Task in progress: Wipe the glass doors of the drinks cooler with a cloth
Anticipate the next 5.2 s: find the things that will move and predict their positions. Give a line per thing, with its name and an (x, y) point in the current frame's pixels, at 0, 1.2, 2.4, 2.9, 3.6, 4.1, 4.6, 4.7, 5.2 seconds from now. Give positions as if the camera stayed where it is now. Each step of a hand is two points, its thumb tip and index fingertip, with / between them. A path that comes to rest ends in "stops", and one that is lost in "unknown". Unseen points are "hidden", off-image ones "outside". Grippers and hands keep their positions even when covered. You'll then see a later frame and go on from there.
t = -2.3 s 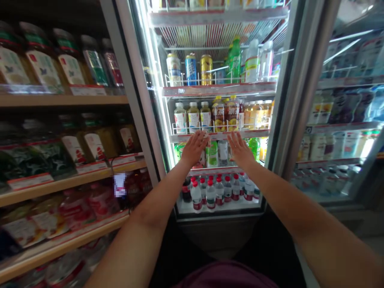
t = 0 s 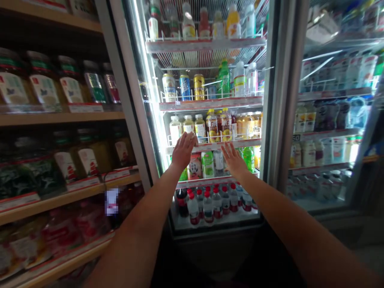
small white cloth: (193, 140) (213, 170) (209, 175) (191, 166) (198, 178) (203, 175) (213, 177) (213, 178) (211, 171)
left hand: (192, 151)/(200, 141) (210, 175)/(217, 172) (210, 178)/(216, 176) (192, 175)/(198, 172) (198, 188)/(203, 178) (208, 184)/(207, 172) (202, 177)/(201, 164) stops
right hand: (226, 167)/(221, 146) (226, 167)/(221, 145) (226, 166)/(222, 145) (226, 166)/(222, 145) (218, 173)/(212, 155) (209, 179)/(202, 171) (221, 183)/(208, 177) (220, 184)/(209, 178) (216, 178)/(206, 173)

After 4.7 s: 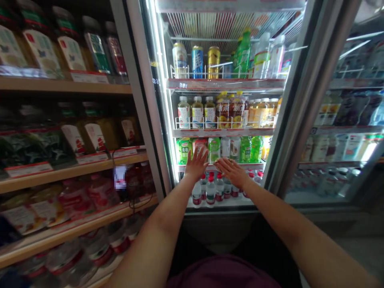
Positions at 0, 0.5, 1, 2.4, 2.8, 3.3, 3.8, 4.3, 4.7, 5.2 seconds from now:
small white cloth: (219, 164) (218, 157) (222, 151) (236, 155) (245, 156) (251, 165) (268, 164) (257, 159) (239, 159) (223, 166)
right hand: (226, 171)/(215, 164) (223, 164)/(212, 159) (224, 160)/(214, 153) (238, 163)/(229, 158) (245, 162)/(236, 158) (253, 165)/(245, 163) (267, 167)/(260, 164) (259, 159)/(254, 153) (241, 160)/(234, 156) (223, 167)/(216, 163)

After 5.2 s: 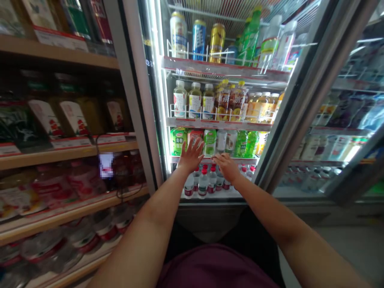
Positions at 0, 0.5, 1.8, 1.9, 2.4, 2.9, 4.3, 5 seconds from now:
small white cloth: (218, 159) (214, 151) (225, 136) (226, 139) (254, 139) (269, 121) (203, 134) (256, 130)
left hand: (203, 155)/(204, 142) (202, 155)/(203, 143) (201, 155)/(203, 142) (201, 155)/(203, 142) (199, 145)/(200, 133) (201, 131)/(201, 118) (182, 118)/(182, 101) (182, 117)/(182, 101)
right hand: (217, 161)/(211, 157) (213, 157)/(206, 151) (226, 138)/(221, 129) (227, 140)/(222, 132) (253, 140)/(251, 132) (269, 122)/(268, 112) (206, 140)/(199, 133) (256, 132)/(254, 123)

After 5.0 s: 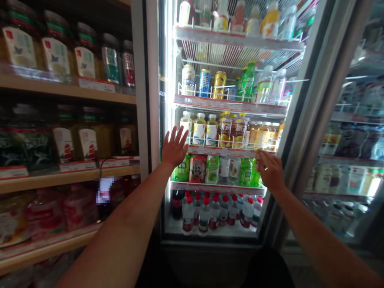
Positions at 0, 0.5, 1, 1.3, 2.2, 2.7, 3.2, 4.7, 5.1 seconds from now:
small white cloth: (260, 158) (269, 149) (237, 134) (207, 143) (255, 161) (231, 139) (200, 183) hidden hidden
left hand: (187, 144)/(188, 130) (187, 145)/(189, 131) (188, 145)/(189, 131) (188, 145)/(189, 131) (188, 145)/(189, 131) (188, 145)/(189, 132) (188, 187)/(189, 175) unknown
right hand: (261, 161)/(258, 151) (269, 151)/(268, 141) (238, 138)/(235, 125) (208, 149)/(201, 137) (254, 164)/(251, 154) (233, 144)/(229, 132) (205, 190)/(195, 184) unknown

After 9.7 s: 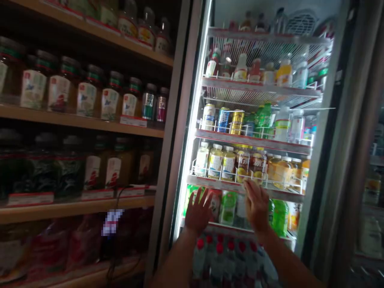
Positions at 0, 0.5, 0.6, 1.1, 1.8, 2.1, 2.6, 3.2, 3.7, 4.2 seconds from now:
small white cloth: (248, 188) (249, 179) (232, 193) (246, 195) (276, 195) (240, 206) (233, 200) (262, 180) (266, 187) (244, 204)
right hand: (247, 195)/(245, 184) (248, 188)/(246, 176) (237, 201)/(229, 189) (249, 204)/(243, 192) (274, 202)/(273, 190) (247, 214)/(236, 204) (238, 208)/(227, 200) (259, 186)/(259, 174) (262, 191)/(263, 179) (248, 212)/(240, 203)

